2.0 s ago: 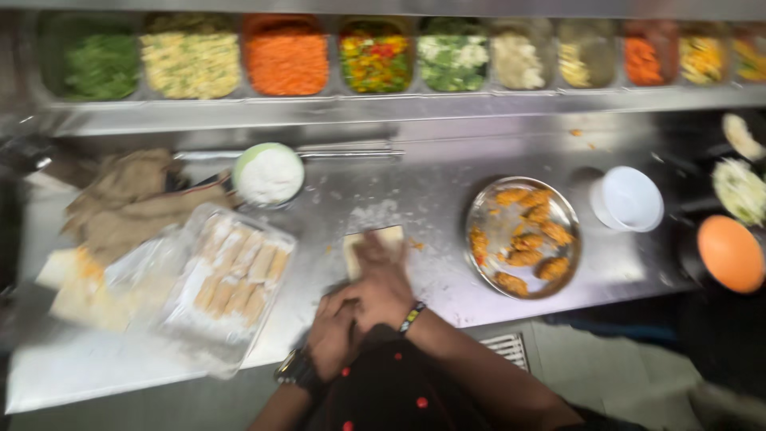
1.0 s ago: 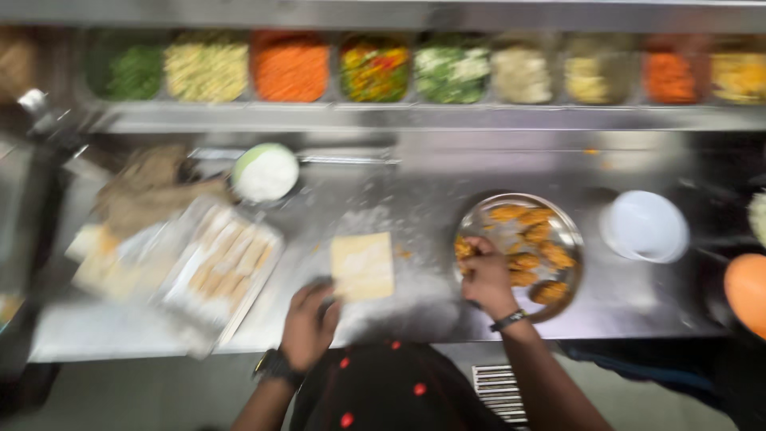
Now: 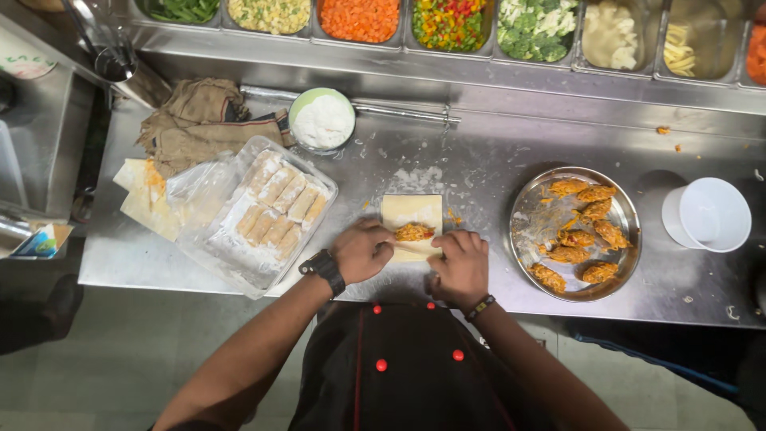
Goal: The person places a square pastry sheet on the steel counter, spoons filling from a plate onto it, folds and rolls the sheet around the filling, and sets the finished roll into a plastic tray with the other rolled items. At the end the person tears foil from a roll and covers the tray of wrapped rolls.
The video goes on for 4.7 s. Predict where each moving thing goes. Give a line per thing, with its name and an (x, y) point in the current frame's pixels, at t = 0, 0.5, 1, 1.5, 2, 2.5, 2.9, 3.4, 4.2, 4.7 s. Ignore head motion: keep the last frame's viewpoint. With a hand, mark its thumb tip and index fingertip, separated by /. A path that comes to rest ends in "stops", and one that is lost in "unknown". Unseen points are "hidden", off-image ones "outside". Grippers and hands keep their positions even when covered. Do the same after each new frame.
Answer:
square pastry sheet: (412, 225) (407, 220) (411, 211) (420, 209) (414, 201) (408, 202) (405, 199) (407, 202) (392, 186) (400, 203)
left hand: (390, 246)/(392, 242) (385, 243)/(386, 240) (407, 243)/(415, 221) (408, 218)/(410, 219) (399, 212)/(404, 204) (406, 217)/(407, 209) (388, 206)/(400, 195) (398, 221)/(403, 193) (370, 216)/(366, 191) (402, 174)/(407, 176)
right hand: (441, 276)/(438, 266) (428, 252)/(424, 251) (429, 236)/(429, 235) (426, 238)/(427, 221) (419, 231)/(411, 216) (425, 226)/(415, 205) (427, 220)/(416, 211) (422, 220)/(414, 206) (411, 234)/(394, 198) (447, 168)/(438, 152)

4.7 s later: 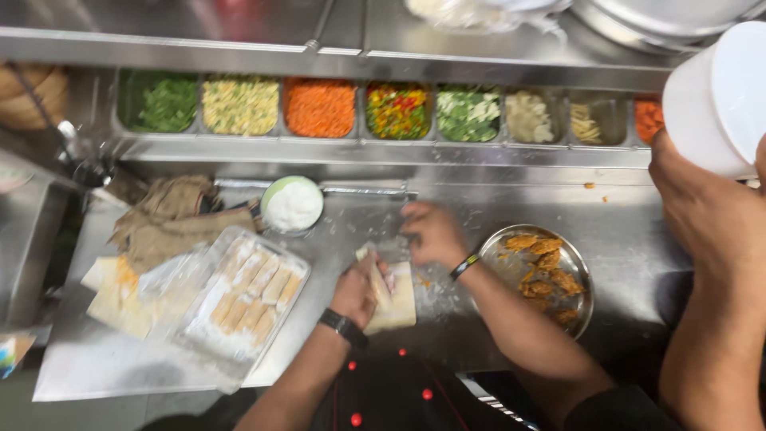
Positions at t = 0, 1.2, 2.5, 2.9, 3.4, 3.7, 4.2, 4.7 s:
square pastry sheet: (376, 278) (372, 261) (361, 302) (357, 301) (356, 299) (357, 297) stops
left hand: (374, 254)/(379, 254) (388, 261)/(374, 257) (383, 298)/(369, 290) (378, 296)/(363, 284) (375, 297)/(360, 283) (381, 297)/(365, 286) (390, 298)/(377, 294) (393, 296)/(378, 295)
right hand: (415, 242)/(404, 230) (405, 304)/(399, 292) (394, 375)/(391, 359) (392, 380)/(377, 362) (390, 366)/(375, 350) (393, 360)/(379, 345) (394, 349)/(389, 335) (383, 366)/(366, 302)

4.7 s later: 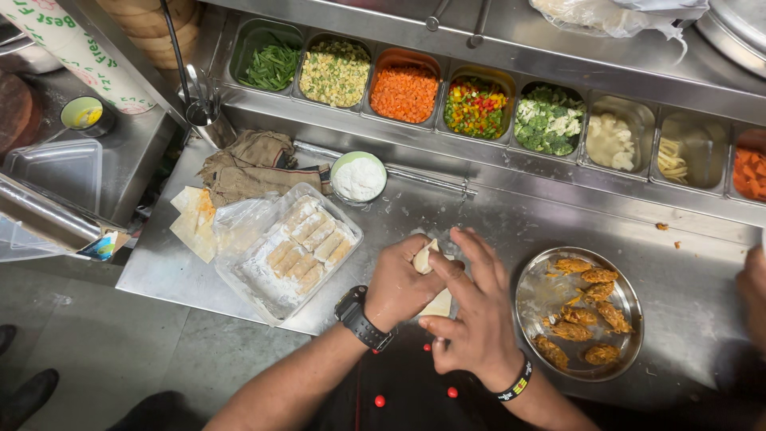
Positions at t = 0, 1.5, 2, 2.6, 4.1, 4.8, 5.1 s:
square pastry sheet: (425, 259) (426, 269) (432, 276) (429, 287) (463, 233) (448, 239) (442, 247)
left hand: (452, 268)/(437, 266) (426, 276)/(434, 250) (440, 286)/(445, 259) (411, 235)/(431, 254) (473, 253)/(467, 225) (441, 251)/(456, 225) (443, 260)/(453, 231)
right hand: (434, 325)/(434, 261) (449, 298)/(452, 283) (447, 280)/(444, 265) (452, 302)/(424, 274) (507, 263)/(507, 251) (463, 288)/(476, 286) (463, 291)/(470, 286)

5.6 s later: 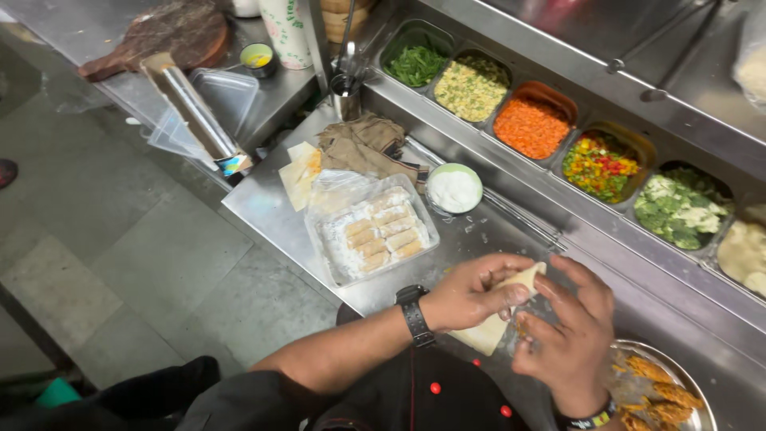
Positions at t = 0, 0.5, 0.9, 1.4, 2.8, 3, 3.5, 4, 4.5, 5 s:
square pastry sheet: (519, 285) (517, 285) (515, 286) (514, 282) (469, 276) (387, 214) (363, 212) (431, 207) (458, 191) (461, 194)
left hand: (521, 291)/(536, 267) (514, 286)/(529, 275) (511, 281)/(522, 271) (511, 283)/(529, 273) (466, 258)/(478, 248) (390, 227)/(394, 199) (359, 220)/(367, 202) (437, 216)/(427, 187) (452, 185)/(450, 176) (449, 199)/(461, 183)
right hand: (524, 334)/(530, 314) (533, 308)/(534, 287) (541, 313)/(549, 298) (543, 305)/(549, 280) (494, 328)/(494, 312) (512, 337)/(512, 309) (519, 353)/(524, 308) (455, 320)/(453, 305) (514, 395)/(508, 368) (534, 418)/(535, 394)

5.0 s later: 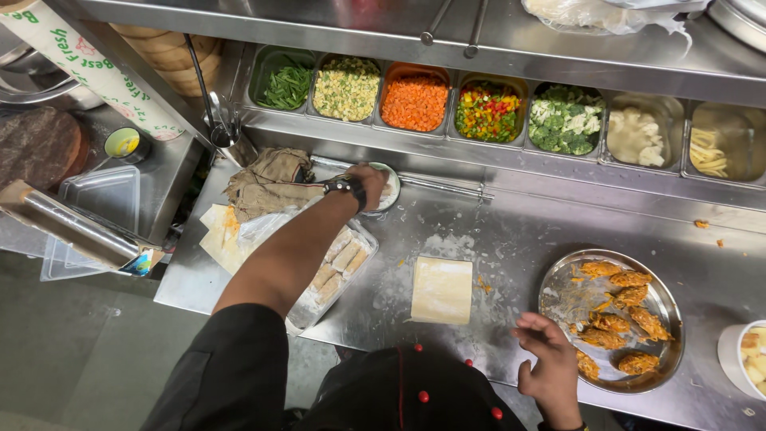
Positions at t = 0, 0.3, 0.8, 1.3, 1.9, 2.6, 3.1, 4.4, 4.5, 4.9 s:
square pastry sheet: (385, 189) (379, 191) hidden hidden (292, 241) (302, 233) (309, 227) stops
left hand: (377, 199)/(381, 179) (369, 189)/(374, 170) (377, 191)/(371, 184) (380, 186)/(370, 180) (292, 249)/(290, 234) (301, 244)/(301, 243) (286, 252)/(279, 242) (278, 271)/(272, 265) (294, 282)/(282, 268) (371, 315)/(371, 300)
right hand: (528, 362)/(520, 341) (535, 372)/(526, 348) (537, 373)/(525, 349) (539, 375)/(527, 350) (520, 345)/(510, 330) (512, 344)/(501, 327) (520, 346)/(508, 329) (532, 320)/(524, 298) (556, 264)/(553, 247) (595, 176)/(586, 158)

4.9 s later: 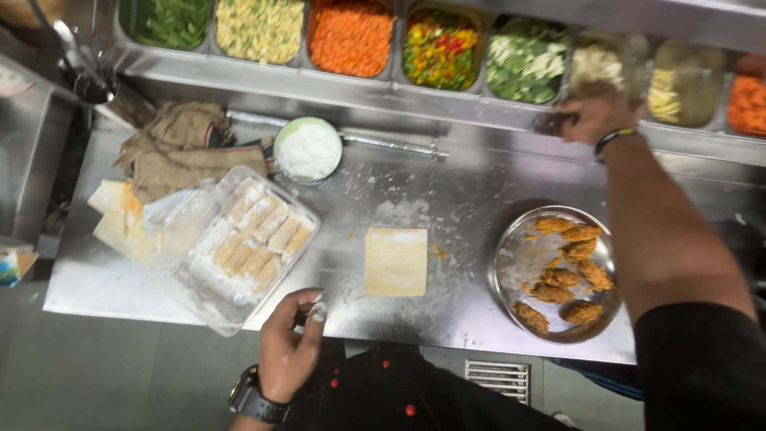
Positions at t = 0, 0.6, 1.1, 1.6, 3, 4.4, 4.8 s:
orange filling portion: (531, 317) (531, 317) (531, 317) (521, 313) (393, 274) hidden hidden
left hand: (318, 313)/(316, 296) (357, 299)/(367, 276) (341, 302)/(350, 283) (339, 286)/(345, 270) (370, 290)/(375, 284) (382, 256)/(396, 242) (382, 265)/(387, 255)
right hand: (558, 132)/(549, 110) (392, 311)/(380, 294) (380, 316)/(375, 298) (524, 346)/(515, 328) (418, 318)/(414, 313) (400, 280)/(395, 265) (410, 284)/(400, 274)

